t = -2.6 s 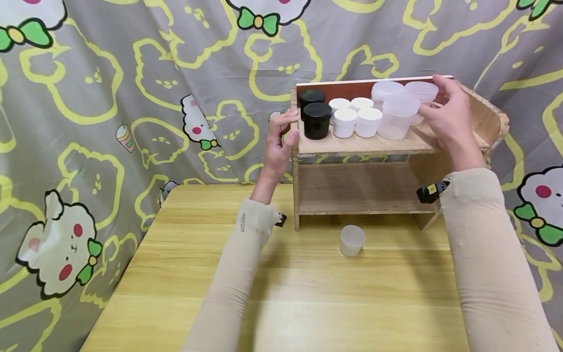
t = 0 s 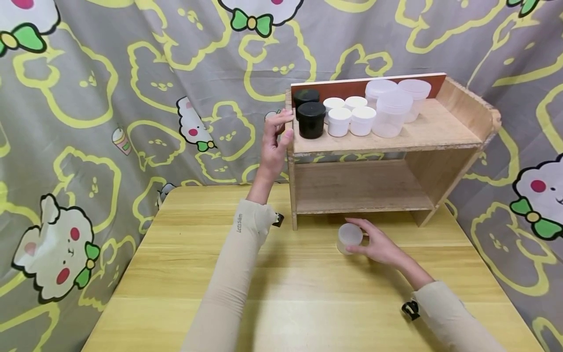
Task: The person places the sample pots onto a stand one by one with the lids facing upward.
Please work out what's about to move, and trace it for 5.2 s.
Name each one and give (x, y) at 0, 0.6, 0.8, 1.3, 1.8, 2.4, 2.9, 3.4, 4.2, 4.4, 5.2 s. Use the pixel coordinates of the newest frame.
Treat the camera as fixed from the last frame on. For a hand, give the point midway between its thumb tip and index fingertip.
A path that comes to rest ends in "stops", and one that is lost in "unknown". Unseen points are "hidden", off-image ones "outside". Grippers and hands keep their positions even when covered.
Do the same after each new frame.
translucent plastic sample pot with lid: (350, 238) (351, 237) (351, 235) (352, 225) (359, 212) (370, 194) (390, 173) (422, 145) (442, 116) (442, 114) (438, 116)
right hand: (348, 235) (350, 232) (350, 230) (351, 219) (360, 204) (373, 184) (398, 162) (432, 131) (453, 100) (453, 98) (448, 98)

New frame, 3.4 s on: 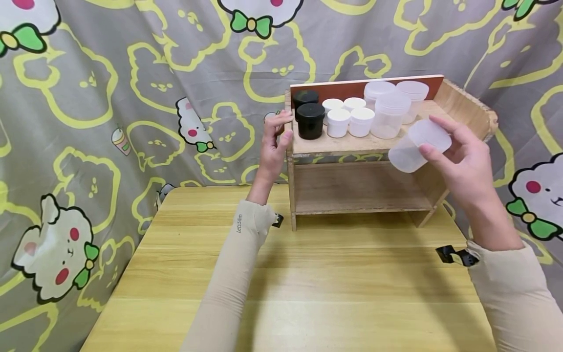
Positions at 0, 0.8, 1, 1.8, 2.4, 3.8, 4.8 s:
translucent plastic sample pot with lid: (420, 146) (439, 117) (440, 115) (435, 117) (427, 116) stops
right hand: (429, 132) (450, 102) (450, 99) (445, 100) (437, 100) (431, 98) (450, 106)

